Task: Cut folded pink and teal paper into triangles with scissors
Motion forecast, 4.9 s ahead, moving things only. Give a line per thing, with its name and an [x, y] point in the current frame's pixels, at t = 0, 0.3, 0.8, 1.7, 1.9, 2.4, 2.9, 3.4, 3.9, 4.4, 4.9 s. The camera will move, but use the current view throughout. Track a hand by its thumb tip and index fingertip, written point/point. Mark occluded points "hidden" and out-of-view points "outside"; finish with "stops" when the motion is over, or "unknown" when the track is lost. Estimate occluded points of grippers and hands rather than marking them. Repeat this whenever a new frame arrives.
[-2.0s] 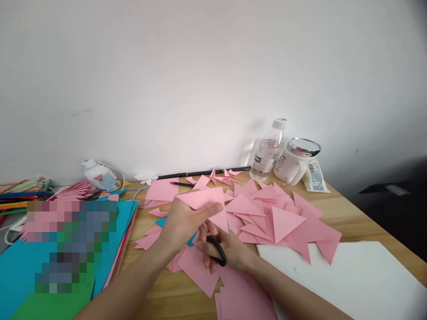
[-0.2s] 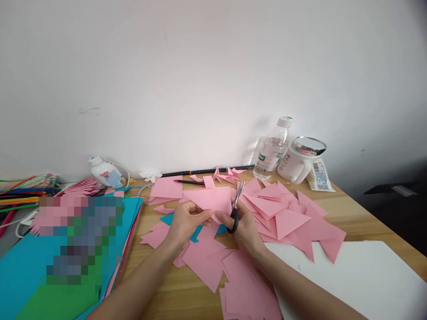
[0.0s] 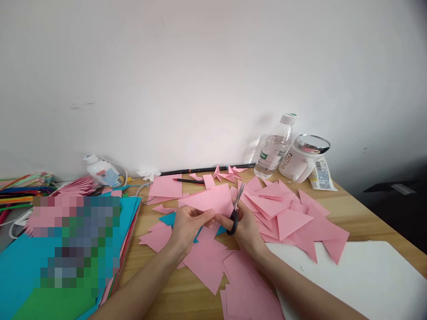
black-handled scissors: [236, 212] [234, 211] [214, 229] [216, 229] stops
folded pink paper: [207, 200] [194, 185] [188, 179] [196, 185] [195, 185] [194, 185] [193, 185] [192, 186] [196, 189] stops
left hand: [216, 210]/[214, 219] [201, 195]/[202, 200] [198, 194]/[195, 195] [208, 202]/[204, 199] [208, 203]/[203, 201] [208, 202]/[202, 200] [207, 202]/[201, 200] [204, 199]/[202, 201] [208, 203]/[207, 203] [208, 204]/[205, 204] [206, 201]/[203, 202]
right hand: [215, 215]/[222, 206] [215, 217]/[220, 203] [207, 243]/[205, 230] [208, 246]/[202, 225] [206, 245]/[203, 226] [205, 243]/[202, 228] [205, 240]/[203, 229] [205, 240]/[205, 230] [206, 243]/[211, 226] [206, 240]/[208, 228] [205, 239]/[210, 229]

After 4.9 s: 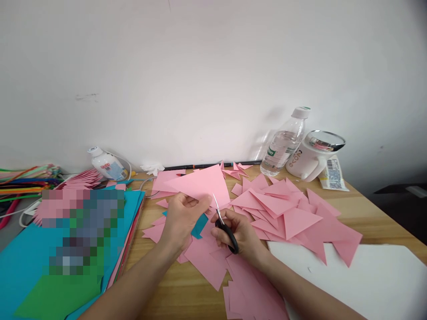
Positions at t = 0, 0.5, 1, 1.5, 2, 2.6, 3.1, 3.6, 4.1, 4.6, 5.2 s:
folded pink paper: [199, 185] [201, 191] [201, 190] [201, 190] [203, 195] [203, 195] [203, 196] [203, 197] [203, 197] [202, 201] [205, 204]
left hand: [211, 196]/[207, 198] [211, 197]/[211, 201] [211, 198]/[209, 200] [210, 198]/[209, 201] [216, 203]/[215, 208] [214, 200]/[212, 202] [215, 198]/[209, 201] [217, 199]/[211, 209] [218, 198]/[212, 212] [214, 198]/[207, 208] [215, 199]/[210, 211]
right hand: [209, 234]/[214, 225] [209, 241]/[221, 228] [208, 237]/[220, 228] [208, 236]/[219, 227] [209, 240]/[218, 228] [209, 237]/[218, 228] [209, 240]/[215, 229] [211, 239]/[216, 223] [210, 236]/[216, 227] [211, 239]/[218, 210] [210, 239]/[219, 205]

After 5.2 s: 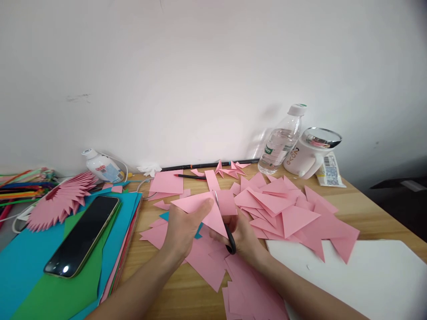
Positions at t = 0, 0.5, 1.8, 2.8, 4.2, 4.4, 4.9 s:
black-handled scissors: [225, 226] [226, 226] [231, 309] [237, 217] [251, 203] [251, 204] [226, 221]
folded pink paper: [202, 205] [202, 206] [250, 185] [292, 207] hidden hidden hidden
pink paper offcut: [227, 203] [227, 204] [218, 227] hidden hidden hidden hidden
folded teal paper triangle: [199, 231] [199, 231] [199, 231] [199, 231] [187, 209] [186, 207] [184, 164]
folded teal paper piece: hidden hidden hidden hidden [220, 213] [219, 208] [231, 165]
left hand: [212, 200]/[208, 212] [213, 201]/[211, 215] [266, 194]/[254, 189] [176, 209]/[184, 213] [180, 197]/[180, 204] [182, 195]/[182, 203] [196, 179]/[189, 187]
right hand: [208, 241]/[217, 206] [209, 239]/[218, 208] outside [239, 214]/[223, 219] [229, 209]/[234, 197] [230, 207]/[237, 197] [209, 237]/[210, 215]

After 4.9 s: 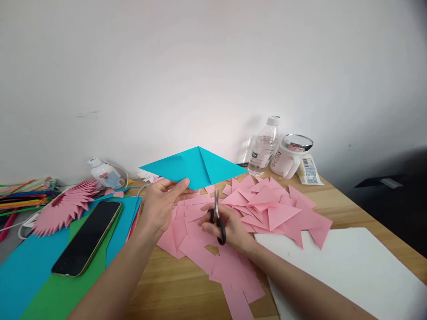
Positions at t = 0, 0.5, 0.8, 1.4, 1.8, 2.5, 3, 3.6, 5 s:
folded teal paper triangle: [180, 168] [191, 182] [190, 182] [191, 182] [190, 182] [189, 182] [192, 186] [192, 186] [195, 191]
folded teal paper piece: [219, 168] [228, 181] [226, 183] [227, 182] [225, 182] [221, 182] [226, 186] [225, 186] [227, 190]
left hand: [190, 180]/[185, 188] [204, 195]/[202, 203] [205, 194]/[202, 202] [205, 194]/[203, 202] [204, 194]/[202, 201] [202, 192]/[199, 200] [204, 196]/[203, 205] [204, 196]/[202, 205] [203, 196]/[198, 205]
right hand: [203, 230]/[203, 212] [204, 236]/[195, 221] [203, 235]/[205, 223] [204, 236]/[207, 229] [203, 234]/[207, 228] [204, 231]/[208, 230] [203, 235]/[213, 228] [202, 231]/[206, 228] [202, 235]/[214, 226]

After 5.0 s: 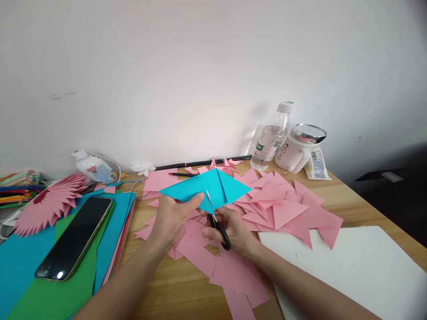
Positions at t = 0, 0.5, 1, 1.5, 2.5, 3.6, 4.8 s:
folded teal paper triangle: [193, 189] [193, 189] [193, 189] [193, 191] [196, 197] [196, 198] [189, 196]
folded teal paper piece: [231, 188] [231, 187] [229, 188] [219, 186] [231, 191] [233, 191] [203, 185]
left hand: [203, 194]/[196, 205] [203, 195]/[198, 202] [203, 196]/[193, 205] [199, 189]/[194, 203] [201, 192]/[204, 198] [204, 193]/[204, 202] [195, 184]/[179, 208]
right hand: [202, 239]/[215, 227] [201, 233]/[209, 225] [202, 232]/[211, 225] [201, 231]/[213, 226] [203, 235]/[213, 228] [203, 232]/[220, 231] [205, 241]/[209, 234]

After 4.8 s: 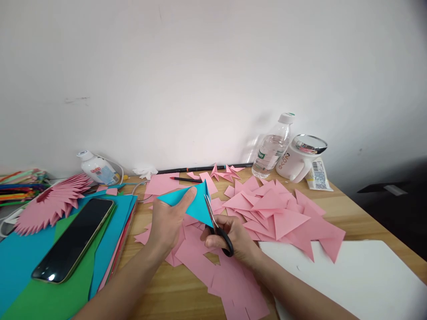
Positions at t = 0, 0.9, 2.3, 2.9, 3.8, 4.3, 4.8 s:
black-handled scissors: [214, 226] [216, 229] [221, 231] [221, 231] [210, 238] [208, 237] [205, 243]
folded teal paper triangle: [192, 201] [194, 203] [202, 214] [201, 214] [219, 206] [267, 220] [267, 220]
folded teal paper piece: [206, 191] [219, 198] [226, 200] [226, 200] [241, 206] [241, 206] [238, 195]
left hand: [198, 189]/[181, 212] [201, 192]/[185, 212] [206, 201]/[198, 220] [206, 201]/[196, 222] [229, 190]/[220, 212] [251, 210]/[248, 204] [239, 176]/[222, 178]
right hand: [206, 248]/[209, 240] [212, 244]/[214, 237] [203, 244]/[210, 228] [203, 244]/[212, 229] [198, 249]/[201, 242] [197, 249]/[197, 244] [197, 268]/[194, 251]

